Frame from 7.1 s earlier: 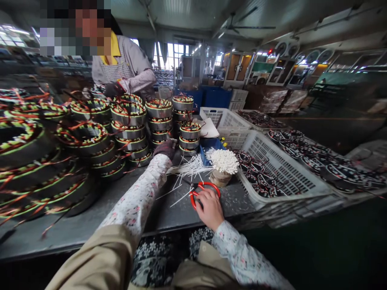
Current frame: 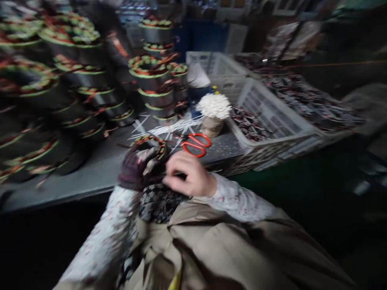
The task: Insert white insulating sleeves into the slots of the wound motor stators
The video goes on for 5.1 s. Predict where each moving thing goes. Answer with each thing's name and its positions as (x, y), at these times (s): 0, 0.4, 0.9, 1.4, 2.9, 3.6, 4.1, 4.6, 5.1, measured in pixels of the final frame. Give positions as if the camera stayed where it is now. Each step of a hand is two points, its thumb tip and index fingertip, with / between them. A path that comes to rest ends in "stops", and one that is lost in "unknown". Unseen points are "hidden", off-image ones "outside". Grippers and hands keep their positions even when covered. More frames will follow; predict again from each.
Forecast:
wound motor stator: hidden (142, 152) (148, 152) (149, 151) (156, 154) stops
white insulating sleeve: hidden hidden hidden hidden (190, 132) (182, 160) (175, 153) (182, 165) (176, 158)
right hand: (163, 178)/(168, 176) (185, 154)/(185, 154) (203, 122)/(205, 124) (203, 96)/(203, 99) (194, 153)/(194, 155) (190, 169)/(187, 175) (181, 158)/(179, 165) (188, 165)/(191, 174) (171, 156)/(173, 160)

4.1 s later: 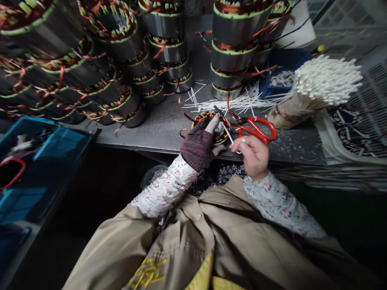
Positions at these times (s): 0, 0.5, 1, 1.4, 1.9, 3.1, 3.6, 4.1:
wound motor stator: (211, 129) (212, 128) (212, 129) (210, 128) (211, 127) hidden (223, 129) (214, 130)
white insulating sleeve: (229, 135) (231, 151) (228, 142) (226, 140) (231, 138) (246, 100) stops
left hand: (223, 145)/(219, 116) (224, 144)/(220, 117) (222, 139)/(219, 117) (223, 139)/(225, 133) (222, 141)/(223, 129) unknown
right hand: (241, 145)/(235, 153) (244, 156)/(244, 167) (230, 139)/(227, 144) (227, 140)/(228, 147) (236, 138)/(236, 150) (218, 146)/(220, 145) (303, 102)/(308, 104) unknown

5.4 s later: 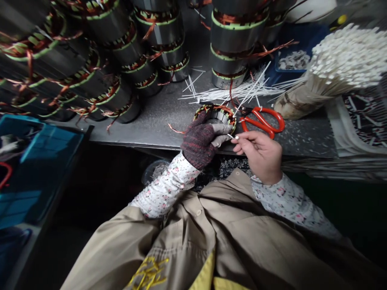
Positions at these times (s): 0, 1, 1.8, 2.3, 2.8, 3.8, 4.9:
wound motor stator: (216, 122) (216, 123) (224, 123) (225, 124) (220, 122) stops
white insulating sleeve: (233, 138) (231, 141) (251, 115) (271, 100) stops
white insulating sleeve: hidden hidden hidden hidden (273, 154) (229, 138) (241, 162)
left hand: (227, 134)/(229, 129) (228, 139)/(222, 138) (213, 139)/(216, 136) (222, 144)/(219, 139) (237, 156)/(227, 136) (225, 135)/(227, 133) (226, 141)/(227, 112)
right hand: (238, 140)/(235, 141) (259, 140)/(257, 158) (225, 143)/(218, 139) (332, 73)/(346, 71) (315, 136)/(315, 140) (224, 146)/(220, 148) (224, 140)/(231, 144)

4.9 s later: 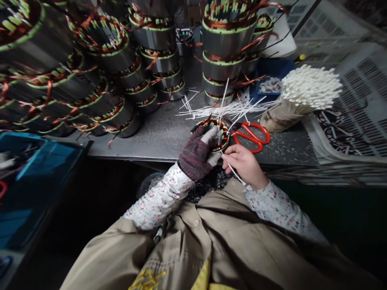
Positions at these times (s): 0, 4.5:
white insulating sleeve: (234, 171) (242, 123)
left hand: (219, 152)/(219, 128) (218, 162)/(213, 146)

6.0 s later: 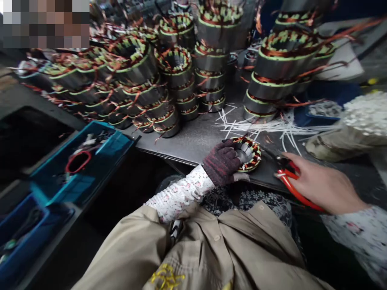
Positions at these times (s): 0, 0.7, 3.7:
red-handled scissors: (289, 176) (280, 165) (292, 159)
wound motor stator: (244, 155) (198, 125) (199, 124)
left hand: (250, 179)/(243, 160) (213, 134)/(203, 131) unknown
right hand: (281, 171)/(281, 156) (283, 163)/(282, 157) (242, 163)/(238, 159)

